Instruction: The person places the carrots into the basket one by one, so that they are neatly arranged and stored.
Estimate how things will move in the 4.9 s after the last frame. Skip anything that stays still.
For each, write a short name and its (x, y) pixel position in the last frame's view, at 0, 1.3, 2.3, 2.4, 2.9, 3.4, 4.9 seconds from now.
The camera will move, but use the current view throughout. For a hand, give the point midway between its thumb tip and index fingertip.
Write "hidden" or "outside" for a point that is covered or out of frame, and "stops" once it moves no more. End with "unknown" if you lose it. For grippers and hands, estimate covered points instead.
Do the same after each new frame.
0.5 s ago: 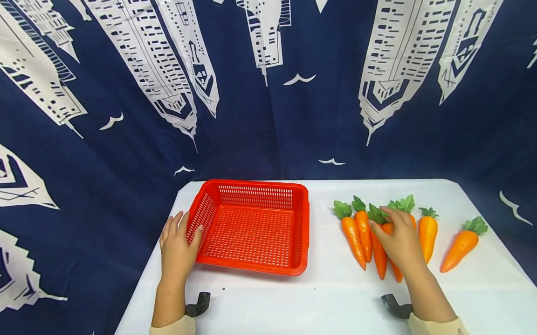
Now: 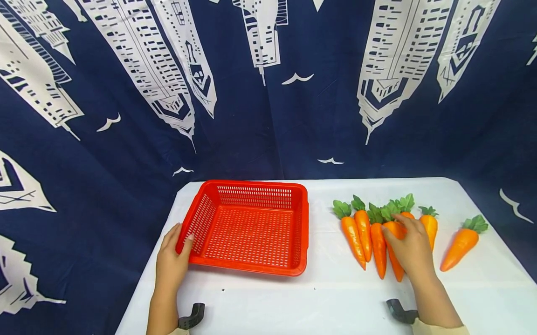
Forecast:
red plastic basket: (247, 229) (249, 232) (259, 237) (260, 238) (264, 241) (265, 242) hidden
orange carrot with green leaves: (394, 248) (390, 242) (356, 221) (351, 218) (322, 204) (290, 204) (262, 244)
left hand: (192, 230) (199, 247) (209, 253) (210, 254) (215, 256) (216, 257) unknown
right hand: (395, 223) (397, 224) (361, 197) (354, 194) (328, 181) (298, 186) (266, 227)

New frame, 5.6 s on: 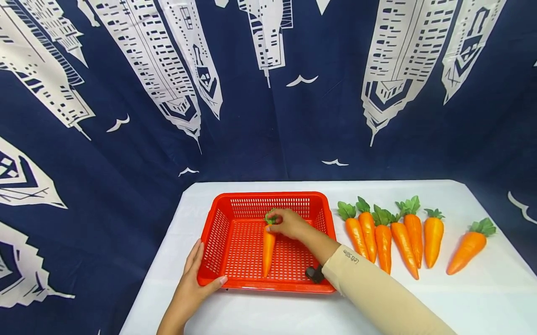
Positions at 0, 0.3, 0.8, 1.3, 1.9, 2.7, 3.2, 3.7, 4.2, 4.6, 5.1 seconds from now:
right hand: (272, 224) (272, 215) (273, 204) (294, 188) (324, 179) (349, 187) (353, 206) (356, 220) (353, 228) (356, 231) (359, 225)

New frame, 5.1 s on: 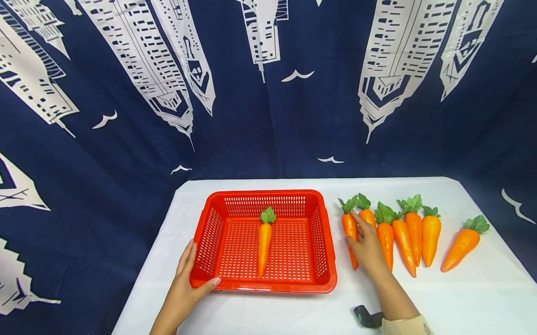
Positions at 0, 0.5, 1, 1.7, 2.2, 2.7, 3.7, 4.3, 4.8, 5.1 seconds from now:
orange carrot with green leaves: (351, 237) (352, 234) (350, 220) (334, 208) (313, 205) (294, 206) (274, 225) (275, 235) (275, 242) (273, 245)
right hand: (355, 224) (355, 218) (355, 205) (338, 191) (316, 189) (297, 191) (275, 211) (276, 222) (277, 231) (278, 234)

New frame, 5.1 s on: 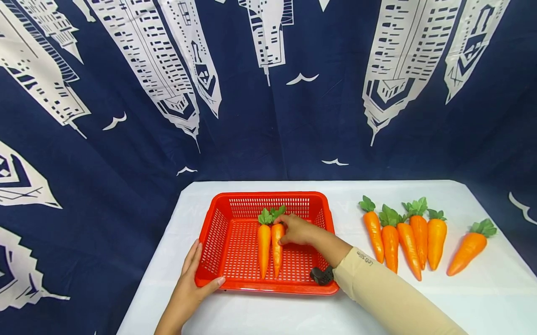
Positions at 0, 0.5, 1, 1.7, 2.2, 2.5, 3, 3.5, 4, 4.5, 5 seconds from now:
right hand: (282, 235) (280, 232) (282, 211) (292, 195) (309, 189) (322, 187) (341, 189) (358, 198) (370, 204) (370, 207) (365, 214)

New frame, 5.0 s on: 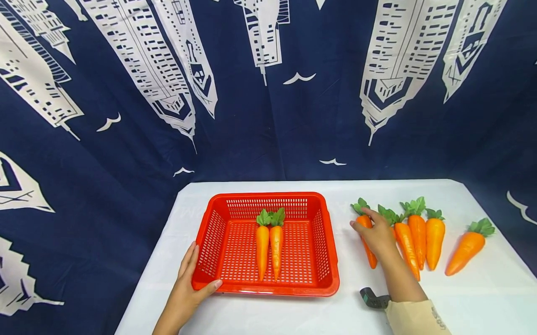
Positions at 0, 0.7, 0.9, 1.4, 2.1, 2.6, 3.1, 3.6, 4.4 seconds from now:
orange carrot with green leaves: (368, 238) (360, 238) (359, 236) (358, 234) (358, 227) (353, 221) (345, 210) (325, 203) (286, 208)
right hand: (363, 215) (357, 220) (359, 222) (361, 220) (363, 212) (358, 204) (350, 192) (329, 185) (292, 190)

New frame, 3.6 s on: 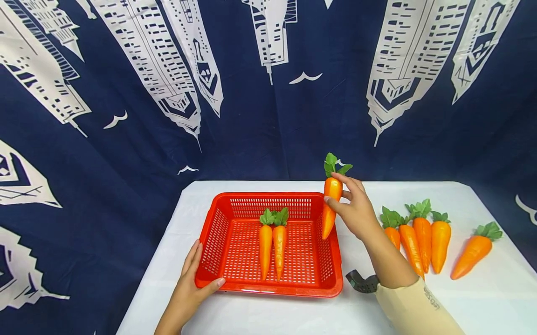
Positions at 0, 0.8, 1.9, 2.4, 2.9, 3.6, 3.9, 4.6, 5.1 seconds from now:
orange carrot with green leaves: (331, 204) (291, 208) (272, 230) (270, 243) (268, 250) stops
right hand: (334, 185) (296, 190) (276, 213) (274, 227) (274, 235) (273, 222) (273, 215) (285, 196) (305, 187)

